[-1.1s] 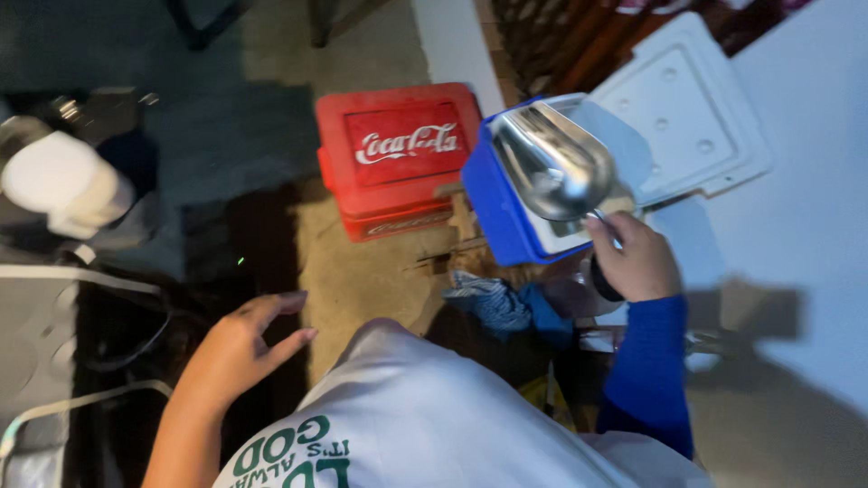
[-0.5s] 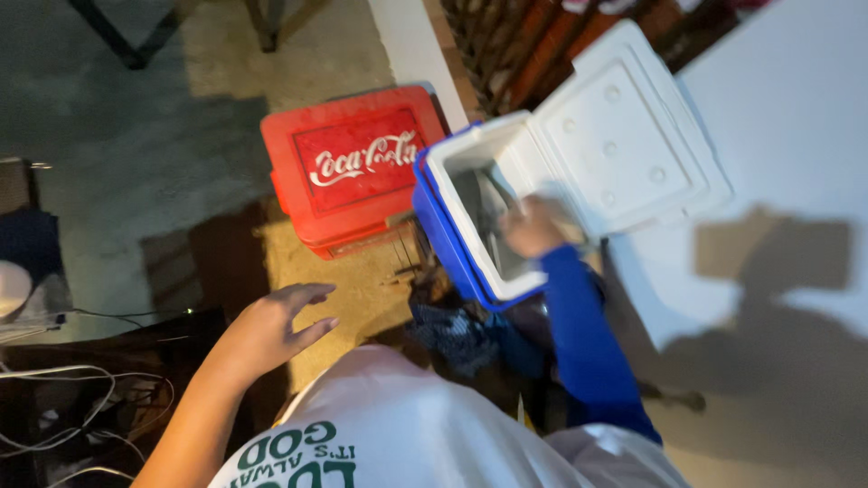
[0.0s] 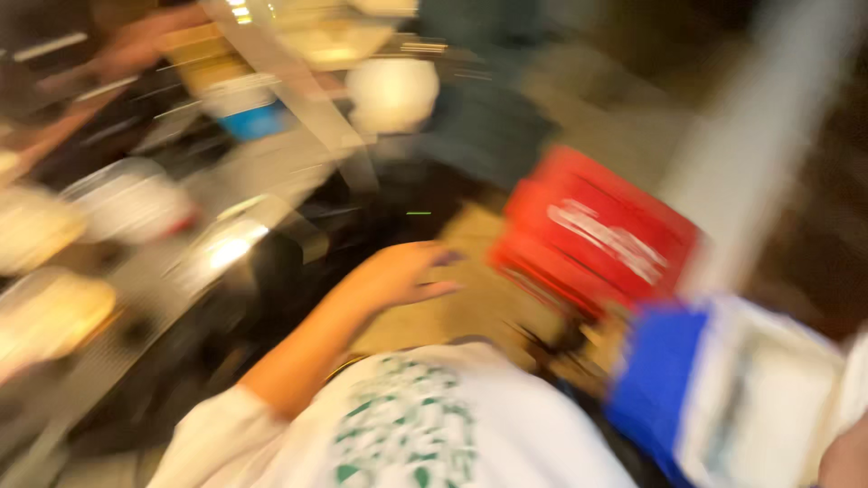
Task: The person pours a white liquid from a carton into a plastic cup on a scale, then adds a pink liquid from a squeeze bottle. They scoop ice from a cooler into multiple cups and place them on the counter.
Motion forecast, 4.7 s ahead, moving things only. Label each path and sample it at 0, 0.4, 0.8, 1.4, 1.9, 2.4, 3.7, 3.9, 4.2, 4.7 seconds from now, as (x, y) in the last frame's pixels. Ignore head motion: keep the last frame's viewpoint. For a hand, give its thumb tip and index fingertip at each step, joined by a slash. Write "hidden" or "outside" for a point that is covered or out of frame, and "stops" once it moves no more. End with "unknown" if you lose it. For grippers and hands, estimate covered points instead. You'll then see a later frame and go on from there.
plastic cup of pink milk: (20, 228) (20, 228) (20, 228) outside outside outside (231, 145) (229, 153) (237, 159) (251, 146)
plastic cup of iced coffee: (54, 312) (54, 312) (54, 312) outside outside outside outside stops
plastic cup of iced coffee: hidden outside outside outside outside outside (17, 217) stops
left hand: (455, 289)/(456, 257) (218, 323)/(219, 302) (87, 387)/(76, 393) (55, 348)/outside (48, 347)/outside (49, 359)/outside (52, 219)/outside (57, 220)/outside (185, 265)/(131, 268) (229, 272)/(185, 271)
right hand: (765, 353)/(814, 346) (377, 296)/(369, 263) (31, 325)/outside outside outside outside (240, 180)/(205, 113) (243, 185)/(209, 124) (243, 189)/(224, 136) (246, 181)/(224, 132)

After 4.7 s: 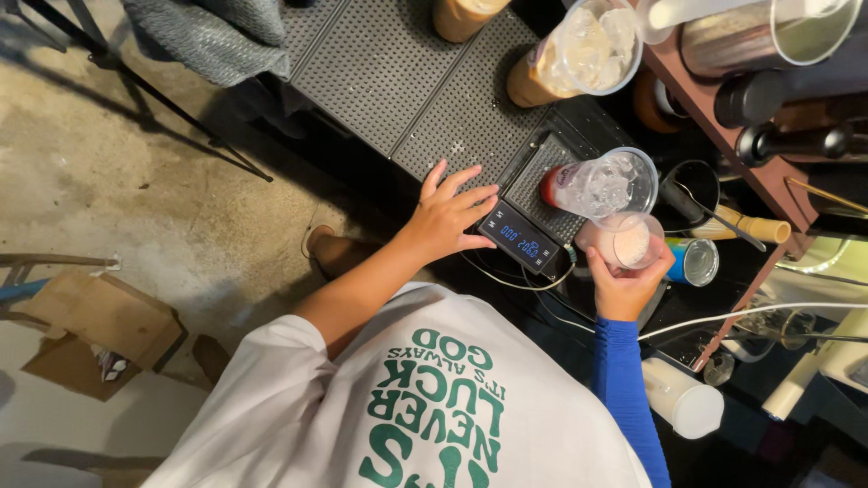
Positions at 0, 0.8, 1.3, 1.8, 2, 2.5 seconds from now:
plastic cup of pink milk: (623, 240) (654, 282) (685, 311) (746, 307) (738, 267) (698, 232)
left hand: (490, 247)/(492, 201) (547, 217)/(575, 168) (532, 238)/(552, 146) (515, 249)/(531, 161) (497, 244)/(516, 165) (453, 214)/(466, 138)
right hand: (589, 249)/(651, 235) (619, 291)/(688, 278) (617, 308)/(700, 293) (643, 298)/(733, 271) (657, 280)/(742, 236) (647, 260)/(718, 203)

